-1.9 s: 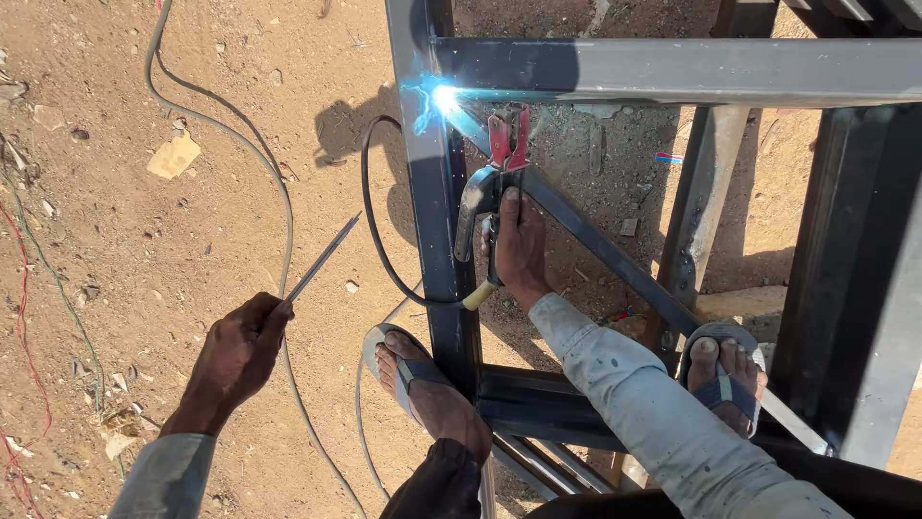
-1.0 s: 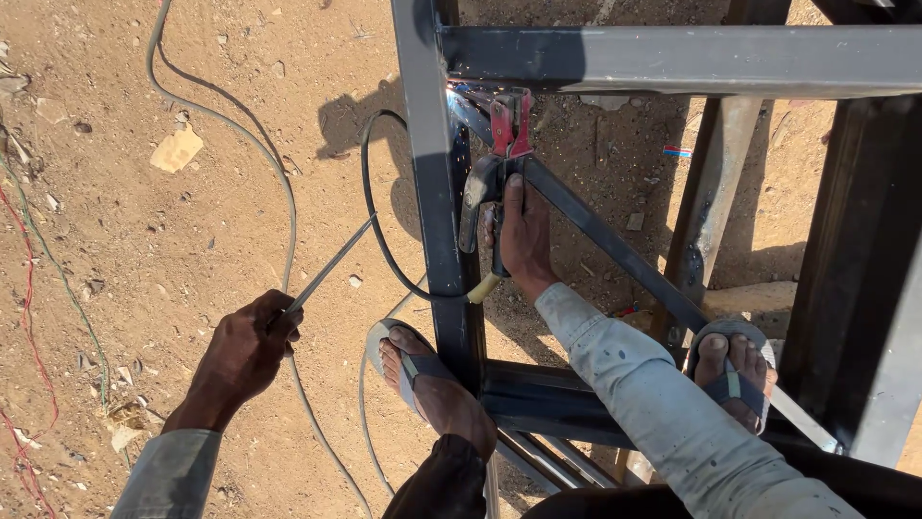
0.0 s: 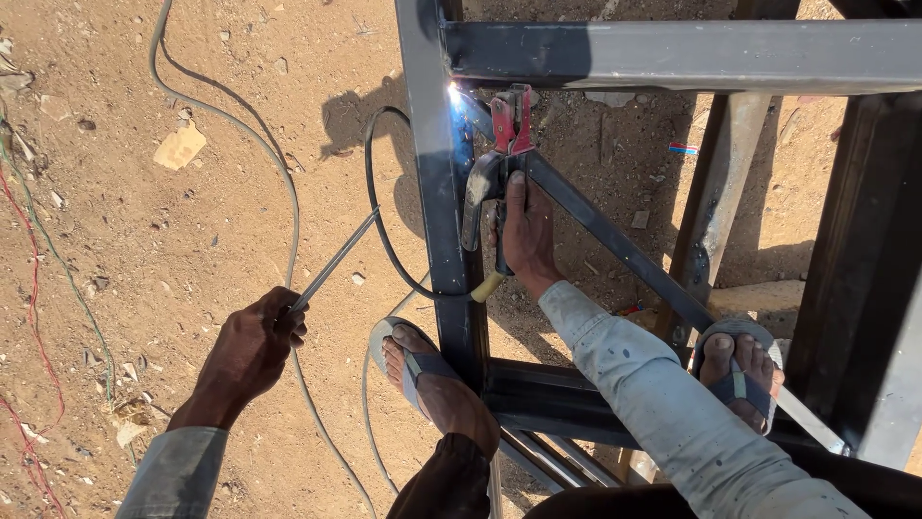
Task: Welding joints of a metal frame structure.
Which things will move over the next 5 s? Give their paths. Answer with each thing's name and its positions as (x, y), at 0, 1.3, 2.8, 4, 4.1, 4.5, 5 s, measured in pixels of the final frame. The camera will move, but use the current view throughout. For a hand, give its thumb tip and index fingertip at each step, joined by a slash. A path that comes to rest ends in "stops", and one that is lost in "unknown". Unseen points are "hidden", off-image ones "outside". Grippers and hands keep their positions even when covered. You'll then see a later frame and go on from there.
left hand: (297, 305)/(301, 315) (301, 303)/(303, 315) (295, 322)/(304, 316) (305, 325)/(308, 321) stops

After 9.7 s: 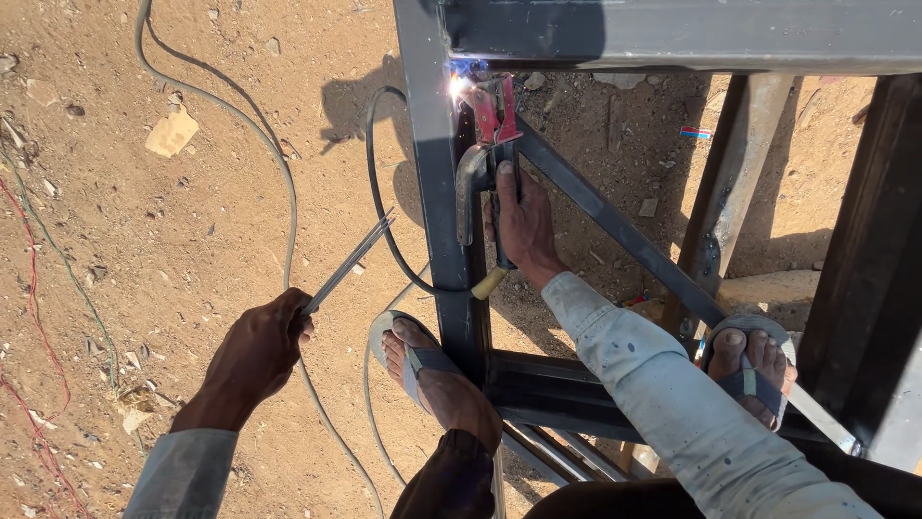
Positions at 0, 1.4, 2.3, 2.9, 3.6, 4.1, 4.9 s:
red and black electrode holder: (491, 159) (675, 81) (656, 135) (506, 125) (413, 142) (416, 143) (408, 132)
bunch of spare welding rods: (340, 271) (300, 90) outside outside outside (223, 32) (244, 135)
left hand: (304, 321)/(310, 316) (284, 153)/(289, 154) outside outside outside/(131, 7) (205, 76)/(211, 81) (220, 171)/(226, 173)
right hand: (504, 167)/(484, 189) (709, 70)/(651, 112) (663, 137)/(663, 158) (507, 169)/(524, 140) (403, 206)/(444, 145) (404, 207)/(444, 148) (397, 192)/(436, 135)

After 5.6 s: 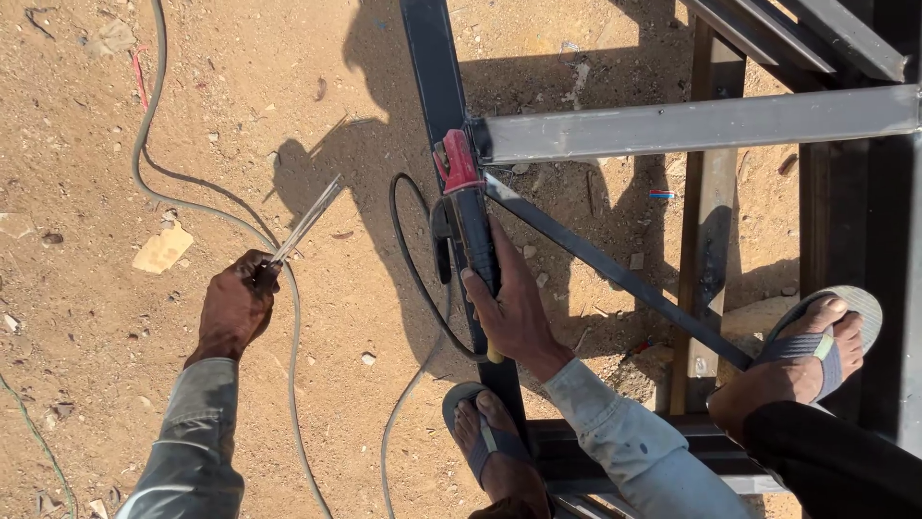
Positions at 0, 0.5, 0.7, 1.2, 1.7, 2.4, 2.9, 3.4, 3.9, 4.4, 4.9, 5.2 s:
red and black electrode holder: (467, 216) (471, 213) (468, 205) (468, 210) (467, 211) (468, 209) (469, 207) stops
bunch of spare welding rods: (298, 231) (302, 234) (304, 235) (303, 238) (307, 239) (314, 241) (314, 244) (317, 244) stops

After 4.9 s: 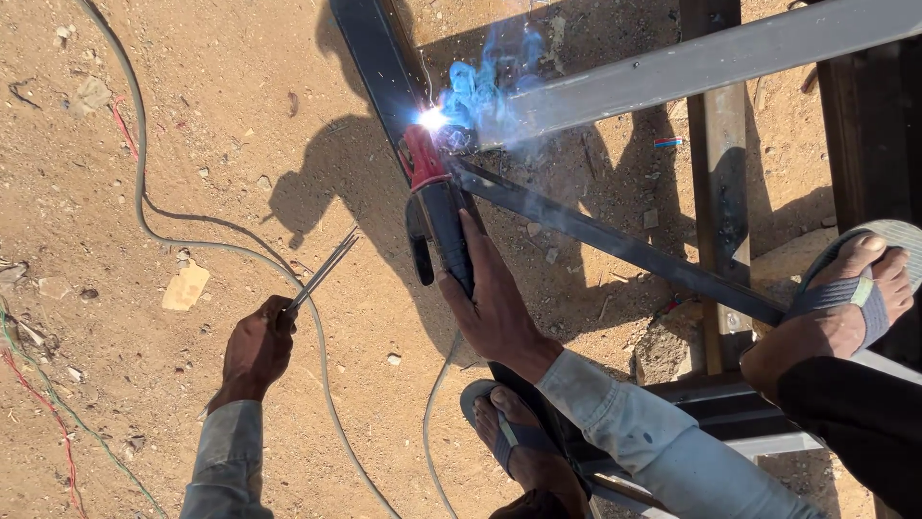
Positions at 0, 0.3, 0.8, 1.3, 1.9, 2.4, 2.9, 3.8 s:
red and black electrode holder: (438, 208) (440, 208) (440, 207) (441, 203) (502, 220) (517, 194) (654, 81) (622, 138)
bunch of spare welding rods: (317, 277) (318, 277) (323, 278) (325, 274) (287, 295) (393, 269) (481, 229) (391, 137)
left hand: (292, 311)/(293, 311) (292, 312)/(293, 310) (293, 315)/(295, 312) (294, 311)/(297, 309) (303, 322)/(304, 315) (391, 282)/(404, 275) (484, 241)/(500, 231) (391, 224)/(399, 208)
right hand: (441, 275)/(465, 212) (442, 277)/(465, 215) (440, 276)/(465, 213) (440, 275)/(466, 212) (534, 274)/(512, 226) (548, 265)/(526, 208) (644, 166)/(634, 113) (648, 203)/(598, 157)

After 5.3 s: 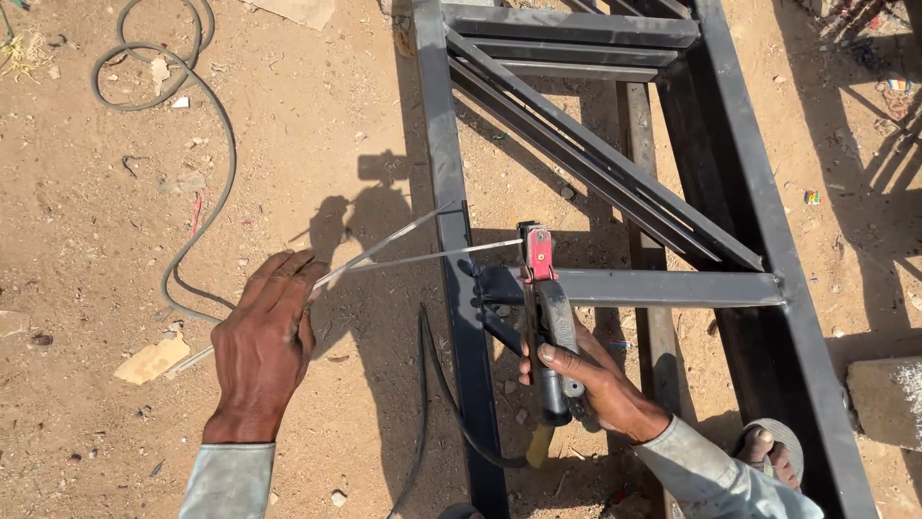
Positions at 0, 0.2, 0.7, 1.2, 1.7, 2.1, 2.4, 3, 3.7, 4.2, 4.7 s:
red and black electrode holder: (547, 317) (544, 321) (533, 398) outside (509, 481) (505, 470) (501, 465) (503, 470) (500, 464) (497, 463) (492, 464)
bunch of spare welding rods: (320, 283) (307, 277) (270, 284) (164, 301) (245, 305) (263, 306) (276, 314) (284, 316) (289, 313) stops
single long welding rod: (432, 255) (420, 257) (391, 308) (452, 370) (476, 355) (481, 340) (478, 333) (484, 337) (483, 333) stops
left hand: (293, 300)/(312, 271) (277, 291)/(275, 274) (274, 300)/(255, 324) (224, 288)/(232, 301) (263, 310)/(285, 337) (266, 327)/(289, 339) (278, 339)/(294, 352) (286, 343)/(295, 354) stops
right hand: (544, 348)/(528, 318) (579, 337)/(527, 316) (561, 431)/(495, 419) outside/(535, 494) outside/(511, 466) (499, 503)/(505, 461) (496, 501)/(505, 455) (494, 502)/(506, 463) (496, 499)/(502, 451) (495, 498)/(500, 455) (492, 499)/(495, 456)

